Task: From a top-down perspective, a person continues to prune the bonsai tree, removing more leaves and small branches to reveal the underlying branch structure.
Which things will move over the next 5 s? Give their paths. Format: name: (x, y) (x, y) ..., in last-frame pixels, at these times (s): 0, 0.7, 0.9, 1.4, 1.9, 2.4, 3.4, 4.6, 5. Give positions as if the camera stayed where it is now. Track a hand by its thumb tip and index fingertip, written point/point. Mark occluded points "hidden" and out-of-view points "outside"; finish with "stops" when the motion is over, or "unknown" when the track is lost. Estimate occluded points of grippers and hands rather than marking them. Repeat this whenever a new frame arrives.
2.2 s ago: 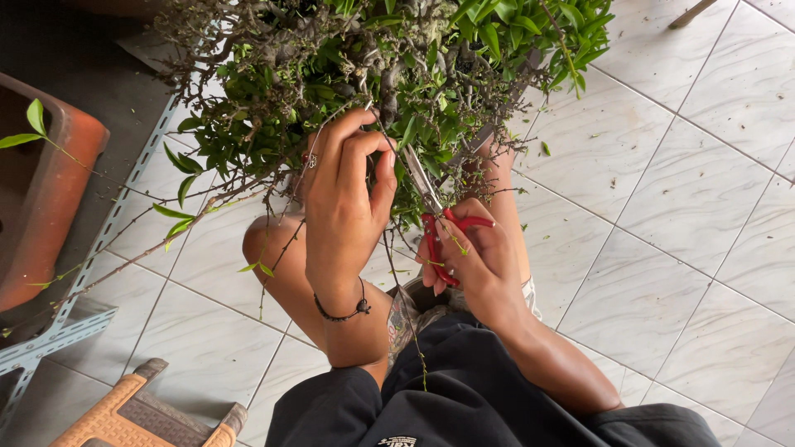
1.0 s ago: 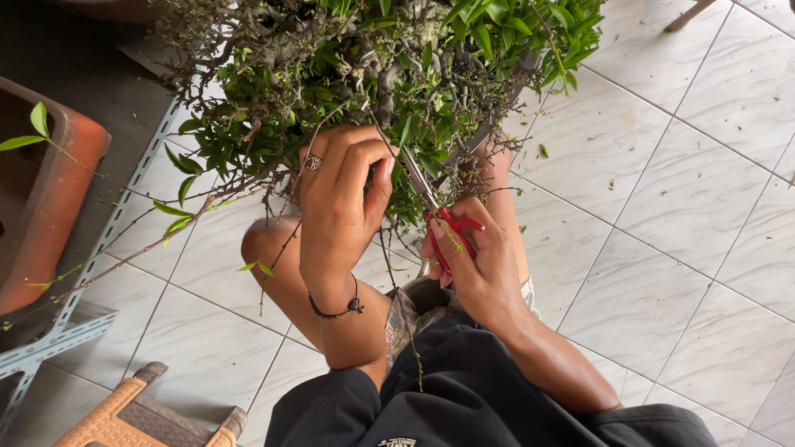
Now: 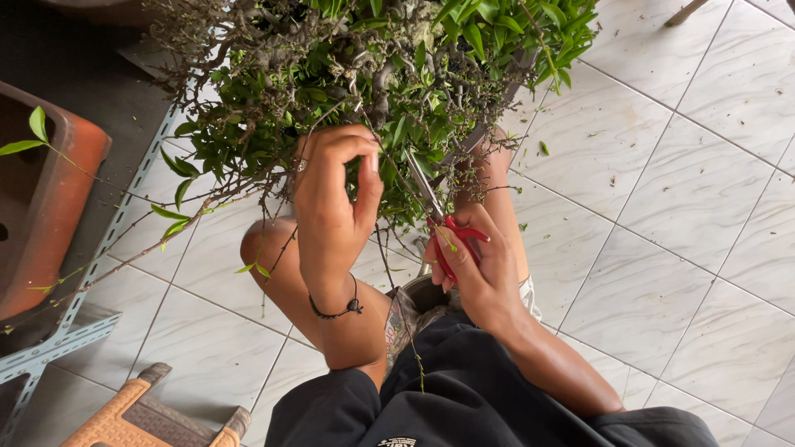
red-handled pruning shears: (445, 226) (469, 251) (492, 286) (545, 191) (518, 158) (521, 181) (516, 167) (501, 164) (516, 162)
left hand: (370, 160)/(376, 156) (397, 145)/(402, 144) (379, 154)/(379, 149) (434, 147)/(408, 139) (451, 147)/(442, 127) (431, 141)/(423, 140) (427, 145)/(418, 139) (427, 143)/(423, 140) (427, 144)/(425, 139)
right hand: (442, 235)/(434, 250) (468, 263)/(471, 278) (501, 302)/(495, 315) (576, 218)/(556, 184) (541, 191)/(529, 148) (542, 207)/(533, 170) (532, 202)/(519, 158) (526, 192)/(514, 152) (535, 194)/(524, 157)

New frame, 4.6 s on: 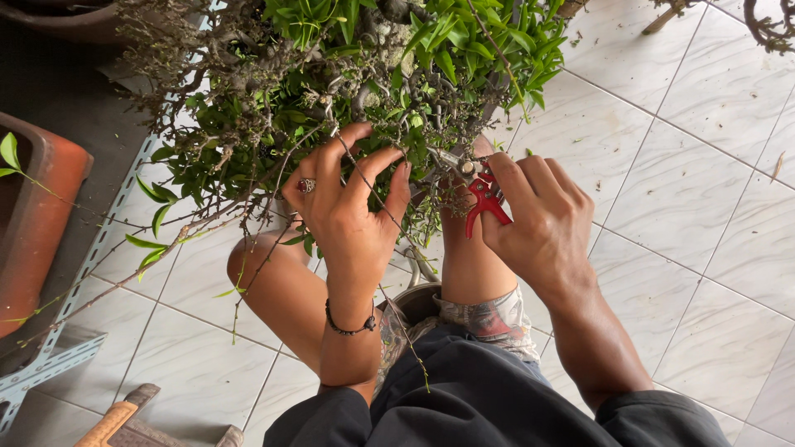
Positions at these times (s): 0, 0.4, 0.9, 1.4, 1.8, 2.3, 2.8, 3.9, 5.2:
right hand: (507, 210)/(493, 171) (516, 211)/(503, 176) (531, 206)/(504, 173) (530, 205)/(505, 177) (537, 205)/(508, 170) (536, 207)/(508, 175) (517, 203)/(496, 171) (508, 204)/(489, 169) (509, 198)/(496, 168)

